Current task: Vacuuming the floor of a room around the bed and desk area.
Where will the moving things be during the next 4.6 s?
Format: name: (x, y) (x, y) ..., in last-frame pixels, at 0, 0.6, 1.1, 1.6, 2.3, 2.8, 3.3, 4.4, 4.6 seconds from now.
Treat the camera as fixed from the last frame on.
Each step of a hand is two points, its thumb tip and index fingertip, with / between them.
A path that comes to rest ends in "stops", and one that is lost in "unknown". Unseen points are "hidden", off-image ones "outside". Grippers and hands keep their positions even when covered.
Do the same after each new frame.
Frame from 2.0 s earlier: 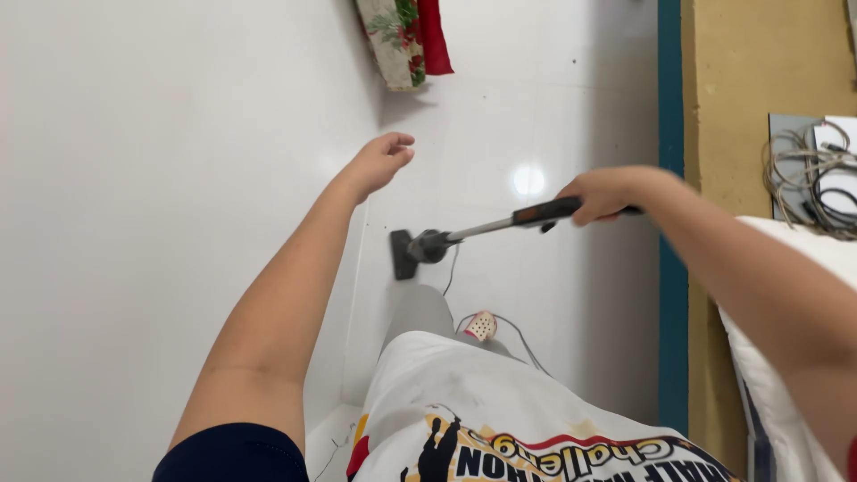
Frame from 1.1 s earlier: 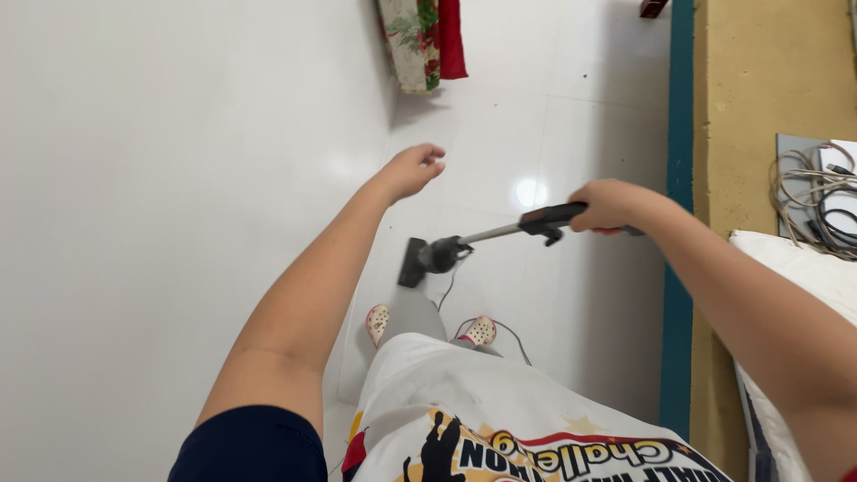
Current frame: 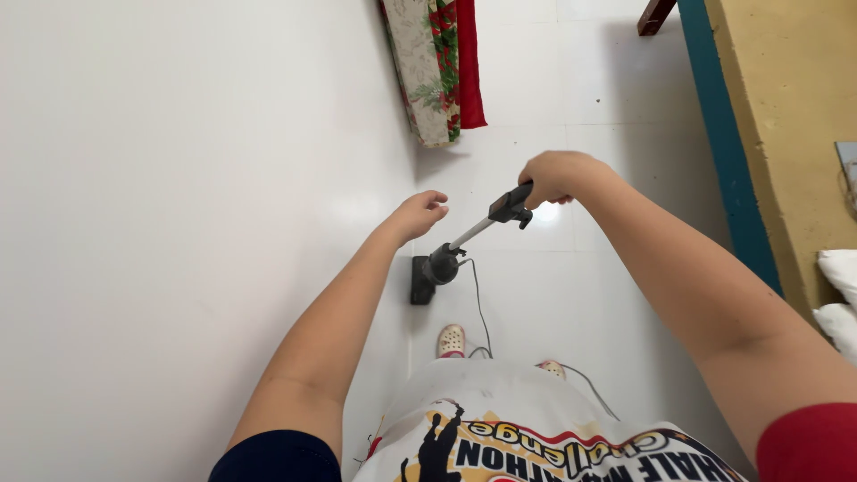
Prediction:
black corded stick vacuum: (470, 233) (581, 247) (630, 236) (489, 168) (531, 146) (656, 107) (534, 71) (612, 70) (576, 41)
red and Christmas-print curtains: (437, 70) (437, 70) (437, 70) (437, 70) (437, 70) (437, 70) (437, 70) outside outside
left hand: (447, 209)/(445, 200) (477, 203)/(475, 195) (516, 198)/(515, 190) (468, 151)/(469, 145) (461, 107)/(460, 104) (568, 77)/(561, 77) (489, 102)/(481, 98) outside outside
right hand: (537, 206)/(534, 201) (692, 245)/(692, 241) (759, 235)/(746, 220) (567, 165)/(566, 163) (627, 123)/(618, 122) (774, 75)/(763, 74) (595, 46)/(597, 47) (714, 60)/(707, 57) (669, 22)/(660, 22)

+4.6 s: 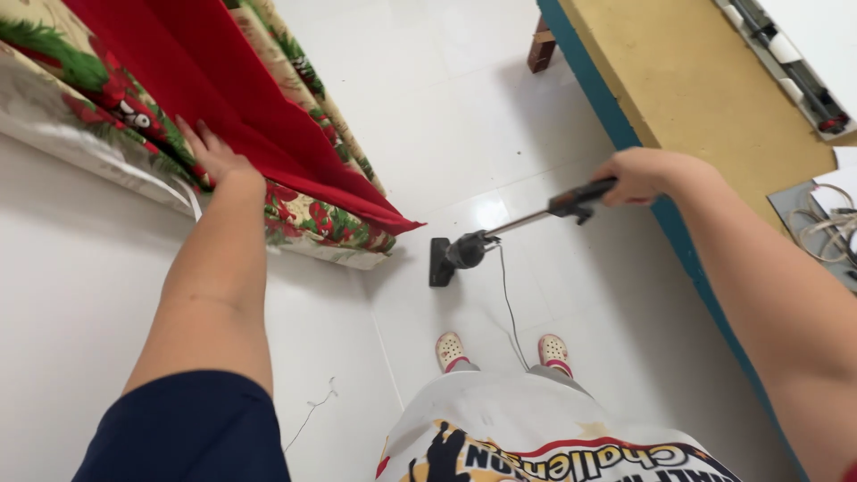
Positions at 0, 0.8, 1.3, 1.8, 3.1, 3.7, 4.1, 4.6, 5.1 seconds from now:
black corded stick vacuum: (513, 225) (456, 200) (561, 153) (477, 147) (488, 185) (398, 193) (416, 175) (426, 248) (394, 248)
red and Christmas-print curtains: (194, 114) (197, 129) (217, 119) (191, 82) (190, 151) (166, 123) (197, 122) (145, 162) (164, 220)
left hand: (255, 183)/(229, 151) (266, 180)/(255, 160) (371, 87)/(365, 71) (309, 118)/(285, 67) (349, 230)/(321, 210) (343, 199)/(307, 171) (333, 192)/(319, 162) (330, 229)/(309, 198) (332, 321)/(296, 298)
right hand: (611, 206)/(596, 195) (536, 176)/(529, 168) (658, 128)/(649, 127) (550, 141)/(546, 139) (550, 184)/(538, 184) (412, 219)/(414, 216) (447, 209)/(447, 203) (477, 270)/(472, 267) (428, 271)/(428, 270)

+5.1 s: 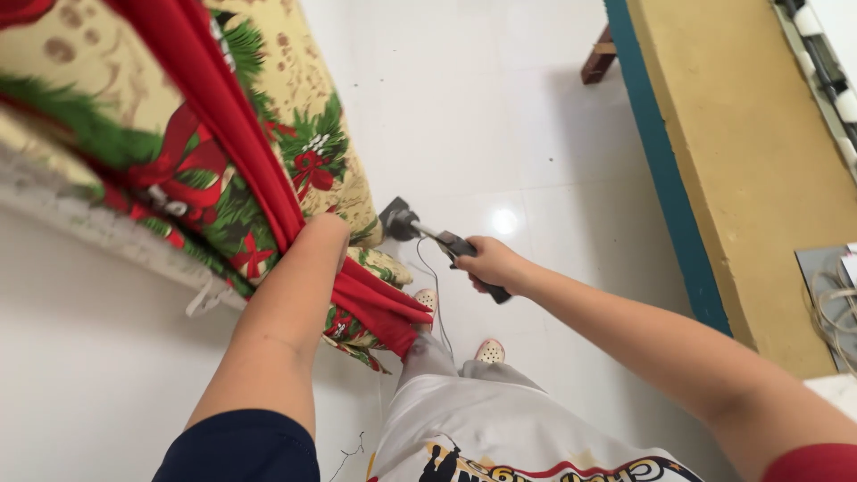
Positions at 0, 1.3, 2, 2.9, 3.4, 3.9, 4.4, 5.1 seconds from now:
black corded stick vacuum: (430, 233) (539, 252) (411, 139) (504, 204) (548, 254) (529, 163) (575, 255) (651, 252)
red and Christmas-print curtains: (221, 154) (248, 111) outside (383, 119) stops
left hand: (348, 290)/(319, 259) (383, 235)/(356, 208) (380, 160)/(359, 146) (532, 265)/(551, 245) (557, 321)/(576, 308) (519, 230)/(539, 215) (547, 317)/(575, 317) (572, 250)/(623, 250)
right hand: (458, 263)/(457, 262) (592, 272)/(590, 271) (428, 170)/(436, 169) (550, 262)/(552, 250) (571, 333)/(580, 317) (521, 219)/(531, 216) (554, 298)/(550, 304) (611, 273)/(616, 283)

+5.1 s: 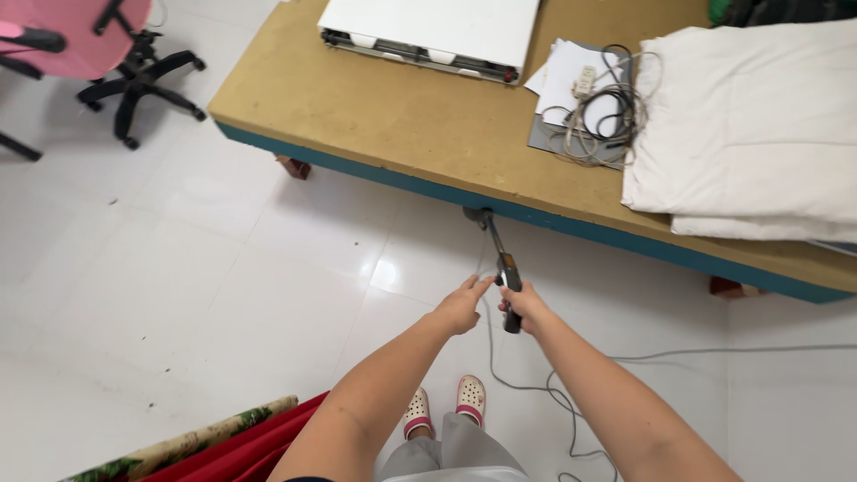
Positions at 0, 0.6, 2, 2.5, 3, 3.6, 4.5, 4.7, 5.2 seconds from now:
black corded stick vacuum: (497, 244) (528, 280) (446, 205) (475, 255) (399, 199) (418, 197) (391, 212) (348, 202) (306, 160)
left hand: (471, 318)/(490, 275) (555, 341)/(587, 290) (494, 240)/(497, 226) (540, 281)/(541, 263) (429, 233)/(438, 215) (469, 228)/(471, 211) (448, 224)/(448, 208) (388, 231)/(398, 211) (334, 189)/(342, 176)
right hand: (501, 285)/(509, 282) (585, 314)/(580, 310) (486, 236)/(490, 233) (538, 288)/(533, 281) (424, 236)/(426, 230) (465, 224)/(465, 218) (444, 230)/(444, 227) (381, 228)/(382, 225) (326, 189)/(329, 185)

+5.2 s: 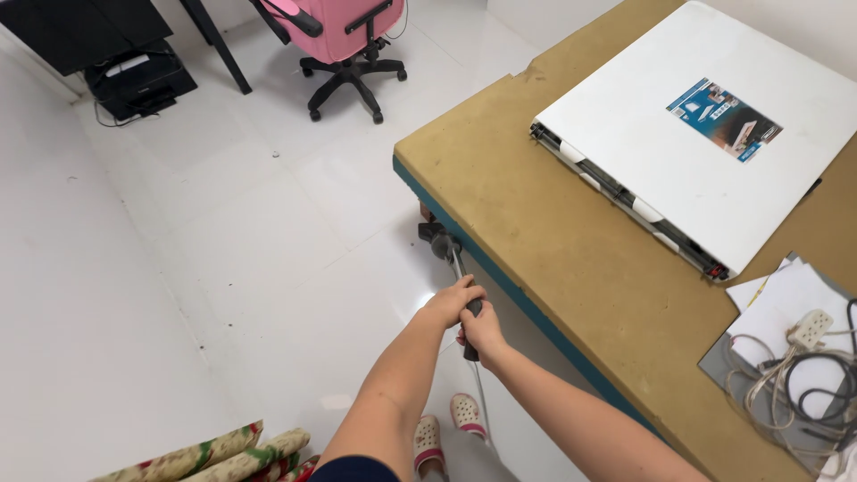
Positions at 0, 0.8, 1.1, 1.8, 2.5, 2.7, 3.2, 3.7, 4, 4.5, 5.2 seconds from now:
black corded stick vacuum: (458, 268) (477, 302) (440, 295) (434, 265) (448, 261) (481, 284) (445, 259) (425, 299) (351, 287) (255, 265) (322, 255)
left hand: (467, 308)/(482, 298) (538, 329)/(534, 304) (487, 327)/(488, 308) (478, 302)/(485, 283) (502, 303)/(506, 283) (543, 312)/(544, 292) (479, 297)/(486, 275) (491, 312)/(490, 292) (422, 295)/(420, 279) (316, 289)/(309, 263) (389, 230)/(371, 216)
right hand: (462, 313)/(466, 306) (540, 334)/(533, 326) (485, 338)/(484, 329) (474, 302)/(473, 304) (499, 298)/(499, 297) (541, 312)/(539, 314) (472, 298)/(477, 294) (502, 320)/(492, 313) (424, 296)/(416, 291) (299, 290)/(302, 284) (385, 201)/(372, 213)

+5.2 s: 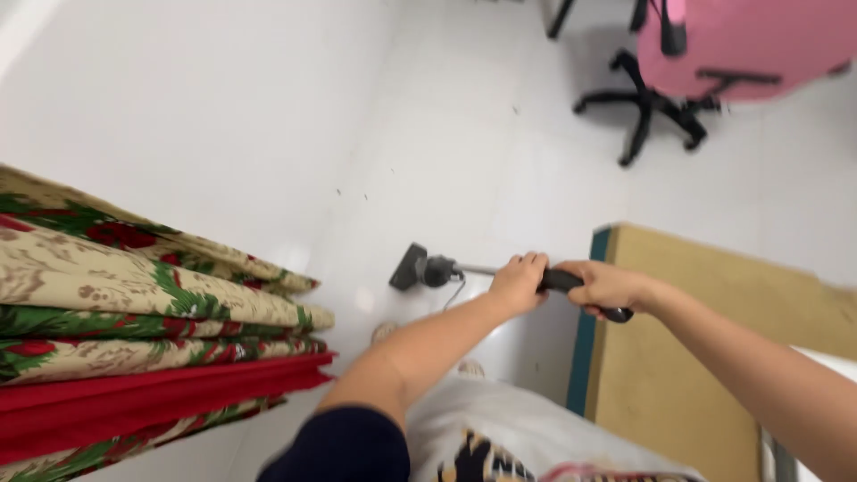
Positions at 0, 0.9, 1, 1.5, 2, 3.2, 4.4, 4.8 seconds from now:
black corded stick vacuum: (477, 270) (330, 201) (335, 200) (459, 187) (511, 171) (353, 148) (455, 155) (444, 135)
left hand: (544, 307)/(544, 281) (390, 210)/(387, 192) (396, 210)/(394, 194) (521, 201)/(523, 183) (577, 180)/(576, 163) (415, 146)/(409, 136) (513, 167)/(513, 153) (508, 135)/(505, 123)
right hand: (574, 301)/(550, 291) (388, 203)/(389, 201) (396, 204)/(397, 201) (540, 191)/(533, 188) (603, 160)/(585, 162) (419, 133)/(409, 136) (526, 158)/(520, 157) (518, 114)/(505, 117)

